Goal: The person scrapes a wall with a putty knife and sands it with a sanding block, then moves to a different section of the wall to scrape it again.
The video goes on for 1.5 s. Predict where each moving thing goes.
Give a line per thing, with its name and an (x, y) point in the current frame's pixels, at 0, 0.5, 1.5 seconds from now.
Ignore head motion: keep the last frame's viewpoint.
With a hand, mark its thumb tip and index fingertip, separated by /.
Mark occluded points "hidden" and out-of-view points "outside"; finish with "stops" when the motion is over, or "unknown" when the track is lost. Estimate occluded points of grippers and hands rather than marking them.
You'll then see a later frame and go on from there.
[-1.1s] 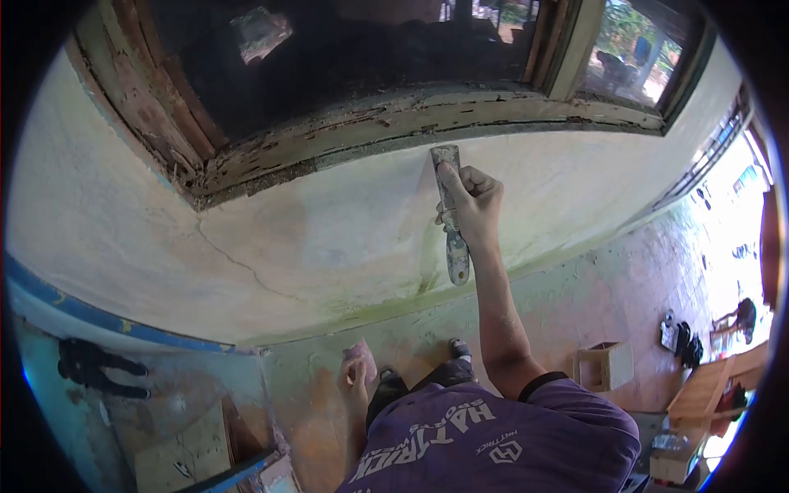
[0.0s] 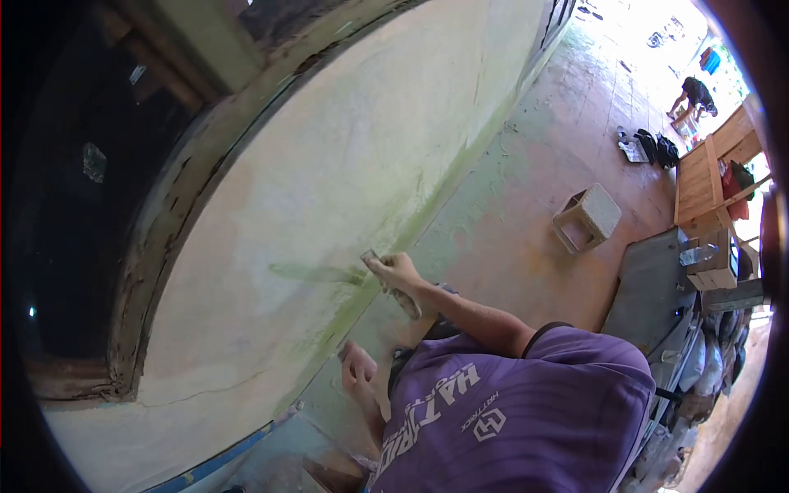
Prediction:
metal putty knife: (391, 283) (423, 266) (575, 208)
pinkish sanding block: (357, 360) (457, 294) (574, 241)
left hand: (357, 359)/(355, 352) (450, 286)/(451, 288) (578, 239)/(572, 244)
right hand: (369, 259)/(381, 278) (404, 249)/(405, 257) (568, 206)/(568, 211)

